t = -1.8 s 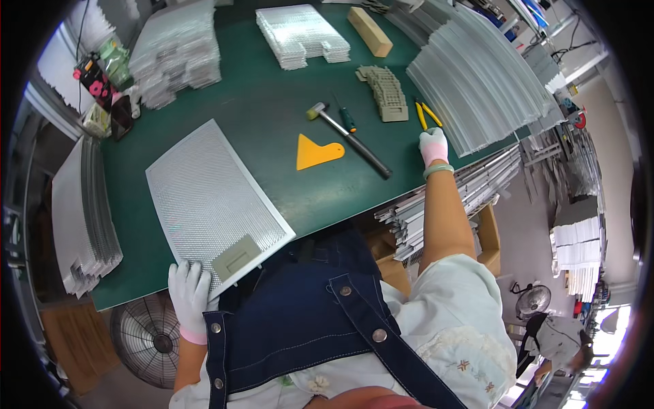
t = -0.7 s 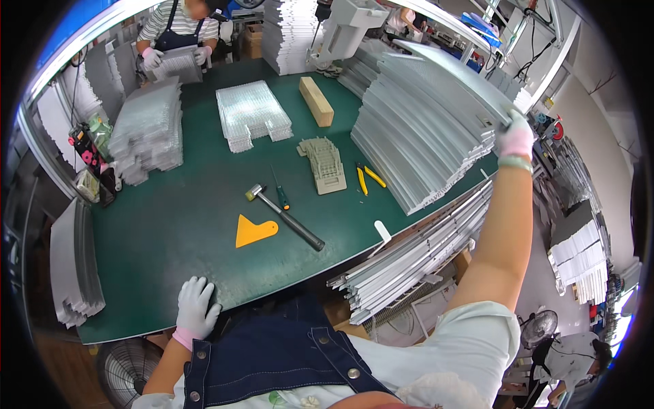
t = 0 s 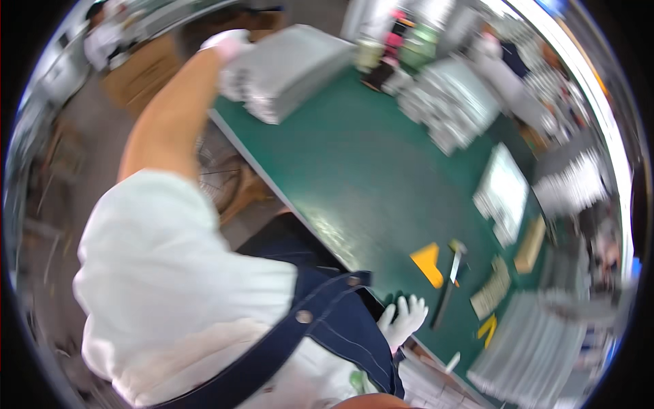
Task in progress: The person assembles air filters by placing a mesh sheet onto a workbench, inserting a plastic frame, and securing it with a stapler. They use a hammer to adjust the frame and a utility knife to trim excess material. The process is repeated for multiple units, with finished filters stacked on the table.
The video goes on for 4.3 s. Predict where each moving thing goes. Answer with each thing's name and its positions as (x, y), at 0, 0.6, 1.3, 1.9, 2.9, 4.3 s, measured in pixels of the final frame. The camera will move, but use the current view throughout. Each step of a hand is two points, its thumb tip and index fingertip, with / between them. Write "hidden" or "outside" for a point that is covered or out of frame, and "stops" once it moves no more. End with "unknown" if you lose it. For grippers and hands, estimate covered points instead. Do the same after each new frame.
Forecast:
notched metal mesh sheet: (286, 56) (289, 51) (308, 10) (380, 206) stops
left hand: (251, 47)/(244, 37) (239, 60)/(242, 43) (246, 11)/(245, 15) (390, 143)/(374, 126) (450, 70)/(439, 69) (465, 116)/(451, 112)
right hand: (392, 307)/(401, 299) (392, 298)/(402, 288) (387, 296)/(398, 286) (402, 242)/(415, 224) (502, 100)/(510, 109) (514, 117)/(515, 111)

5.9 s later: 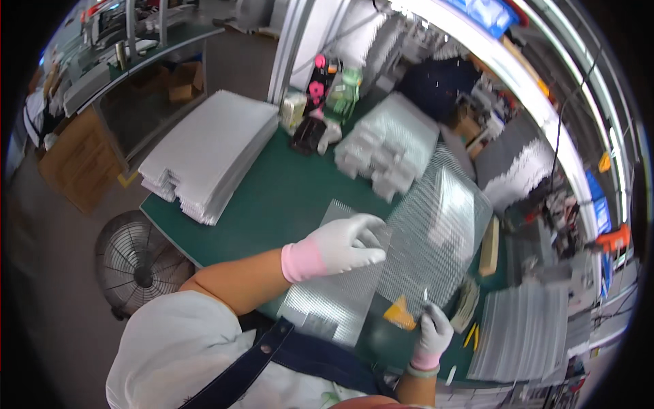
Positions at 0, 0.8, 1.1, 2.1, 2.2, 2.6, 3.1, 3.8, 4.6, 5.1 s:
notched metal mesh sheet: (434, 230) (338, 282) (339, 279) (339, 269) (340, 270) (343, 265) (342, 267) (339, 268) (341, 267) (343, 273)
notched metal mesh sheet: (454, 207) (454, 207) (454, 207) (454, 207) (454, 207) (454, 206) (458, 197) (448, 205) (468, 199) (469, 194)
left hand: (376, 246)/(379, 226) (306, 280)/(298, 258) (304, 280)/(298, 260) (304, 305)/(309, 269) (304, 305)/(310, 270) (302, 306)/(309, 271) (299, 308)/(308, 271) (296, 307)/(306, 269) (299, 307)/(307, 270) (313, 282)/(317, 252)
right hand: (424, 317)/(427, 304) (349, 313)/(358, 305) (349, 314)/(358, 307) (409, 276)/(420, 264) (448, 230)/(453, 227) (434, 218)/(442, 221) (444, 210)/(446, 209) (460, 238)/(467, 244) (491, 225)/(490, 223) (484, 266)/(491, 256)

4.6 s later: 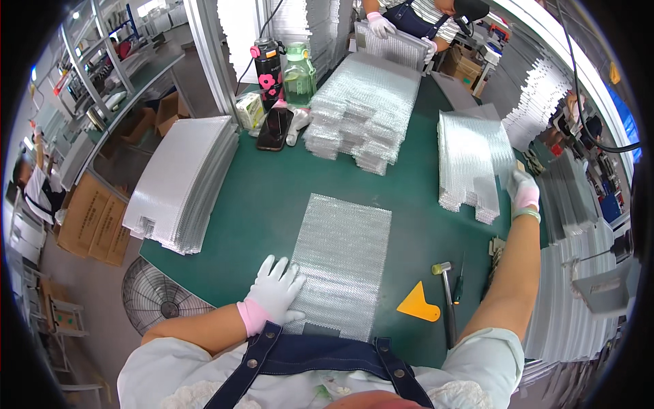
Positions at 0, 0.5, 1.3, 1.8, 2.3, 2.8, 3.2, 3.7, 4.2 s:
notched metal mesh sheet: (340, 264) (334, 275) hidden hidden hidden hidden hidden hidden hidden
notched metal mesh sheet: (484, 146) (474, 143) (339, 271) (342, 270) (342, 270) (333, 278) (334, 289) (334, 289) (328, 292)
grey-green plastic latch: hidden hidden hidden hidden hidden hidden hidden (470, 337) (415, 362)
left hand: (302, 315)/(303, 275) (300, 291)/(301, 257) (307, 294)/(286, 265) (305, 292)/(286, 269) (307, 305)/(291, 284) (304, 346)/(300, 328) (281, 364)/(277, 361) (298, 339)/(310, 339) (299, 331)/(306, 333)
right hand: (517, 172)/(516, 169) (511, 233)/(518, 220) (357, 322)/(388, 302) (355, 323)/(387, 304) (355, 321)/(368, 316) (383, 333)/(388, 324) (482, 309)/(497, 292) (466, 348)/(477, 332) (414, 378)/(417, 369)

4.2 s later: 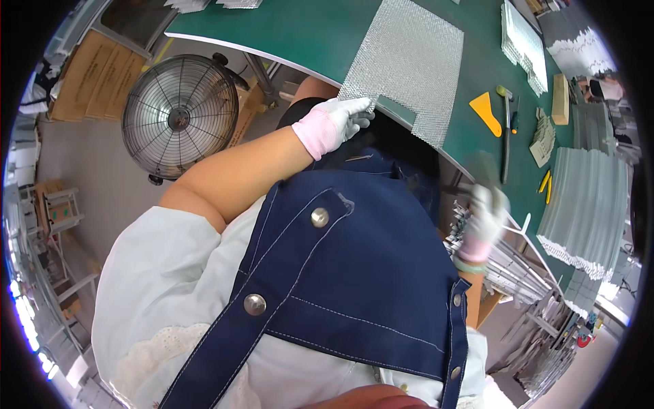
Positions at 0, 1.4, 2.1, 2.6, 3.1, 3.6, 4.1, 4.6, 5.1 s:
notched metal mesh sheet: (406, 67) (406, 70) (412, 74) (414, 71) (409, 78) (416, 82) (434, 75) stops
grey-green plastic latch: (485, 172) (389, 130) (389, 123) (393, 121) (398, 130) (404, 132) (417, 119) stops
left hand: (368, 100)/(371, 109) (373, 122)/(369, 127) (399, 89)/(406, 69) (415, 113)/(428, 82) (401, 107)/(426, 89) (406, 112)/(429, 95) (402, 132)/(440, 111) (416, 172)/(442, 134) (407, 184)/(435, 165)
right hand: (483, 190)/(484, 184) (421, 131)/(402, 127) (393, 137)/(376, 149) (397, 116)/(376, 129) (403, 126)/(386, 133) (406, 131)/(387, 136) (478, 252)/(471, 260) (479, 248)/(475, 246) (465, 248)/(469, 250)

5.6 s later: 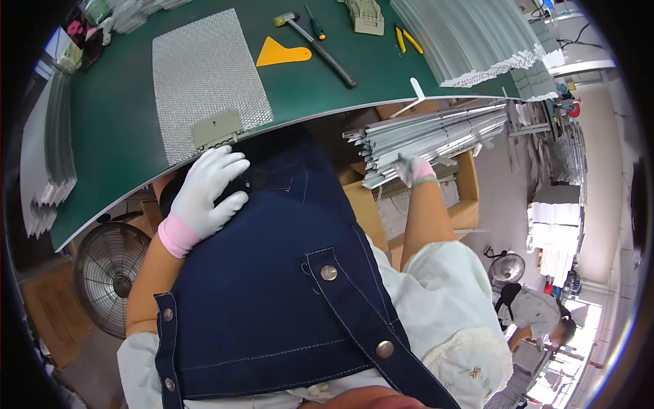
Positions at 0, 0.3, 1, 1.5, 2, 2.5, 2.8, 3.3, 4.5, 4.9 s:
notched metal mesh sheet: (207, 84) (207, 84) (207, 84) (207, 84) (207, 84) (207, 84) (207, 84) (207, 84) (205, 124) (204, 114)
grey-green plastic latch: (217, 129) (217, 129) (217, 129) (217, 129) (217, 129) (217, 129) (217, 129) (217, 129) (224, 181) (226, 168)
bendable aluminium frame strip: (429, 149) (436, 154) (308, 136) (273, 212) (230, 170) (236, 213) (237, 215) (235, 213) (237, 213) (235, 199)
left hand: (240, 197)/(245, 163) (251, 202)/(258, 167) (160, 155)/(169, 129) (130, 177)/(124, 146) (164, 150)/(151, 137) (178, 190)/(186, 198) (181, 200)/(189, 204) (179, 207)/(185, 211) (182, 211)/(188, 202) (178, 191)/(182, 176)
right hand: (401, 148)/(398, 151) (416, 146)/(412, 149) (397, 119)/(372, 114) (422, 140)/(447, 106) (272, 97)/(275, 82) (269, 144)/(281, 117) (275, 153)/(286, 134) (278, 163)/(279, 165) (271, 163)/(269, 164) (268, 146)/(268, 145)

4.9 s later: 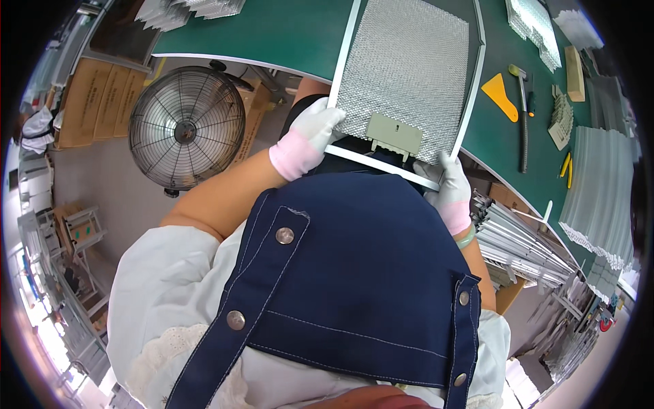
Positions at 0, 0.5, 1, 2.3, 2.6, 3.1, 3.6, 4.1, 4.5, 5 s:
notched metal mesh sheet: (404, 74) (404, 81) (405, 79) (410, 84) (409, 88) (409, 90) (409, 92) (405, 95) (402, 95) (412, 91)
grey-green plastic latch: (394, 135) (394, 133) (392, 131) (399, 138) (398, 140) (395, 143) (395, 147) (394, 153) (390, 157) (391, 163)
bendable aluminium frame strip: (380, 166) (384, 152) (384, 151) (387, 155) (387, 157) (384, 160) (384, 165) (383, 167) (381, 172) (376, 177)
left hand: (341, 113)/(351, 104) (352, 97)/(360, 92) (360, 99)/(363, 95) (363, 120)/(372, 121) (363, 120)/(368, 120) (353, 145)/(364, 125) (362, 134)/(369, 136) (361, 115)/(370, 114) (352, 106)/(359, 105) (362, 76)/(367, 81)
right hand: (441, 155)/(438, 151) (444, 142)/(438, 135) (433, 141)/(428, 132) (436, 153)/(426, 152) (436, 155)/(425, 153) (430, 164)/(419, 163) (428, 168)/(416, 170) (434, 163)/(422, 164) (450, 154)/(438, 151) (448, 163)/(438, 148)

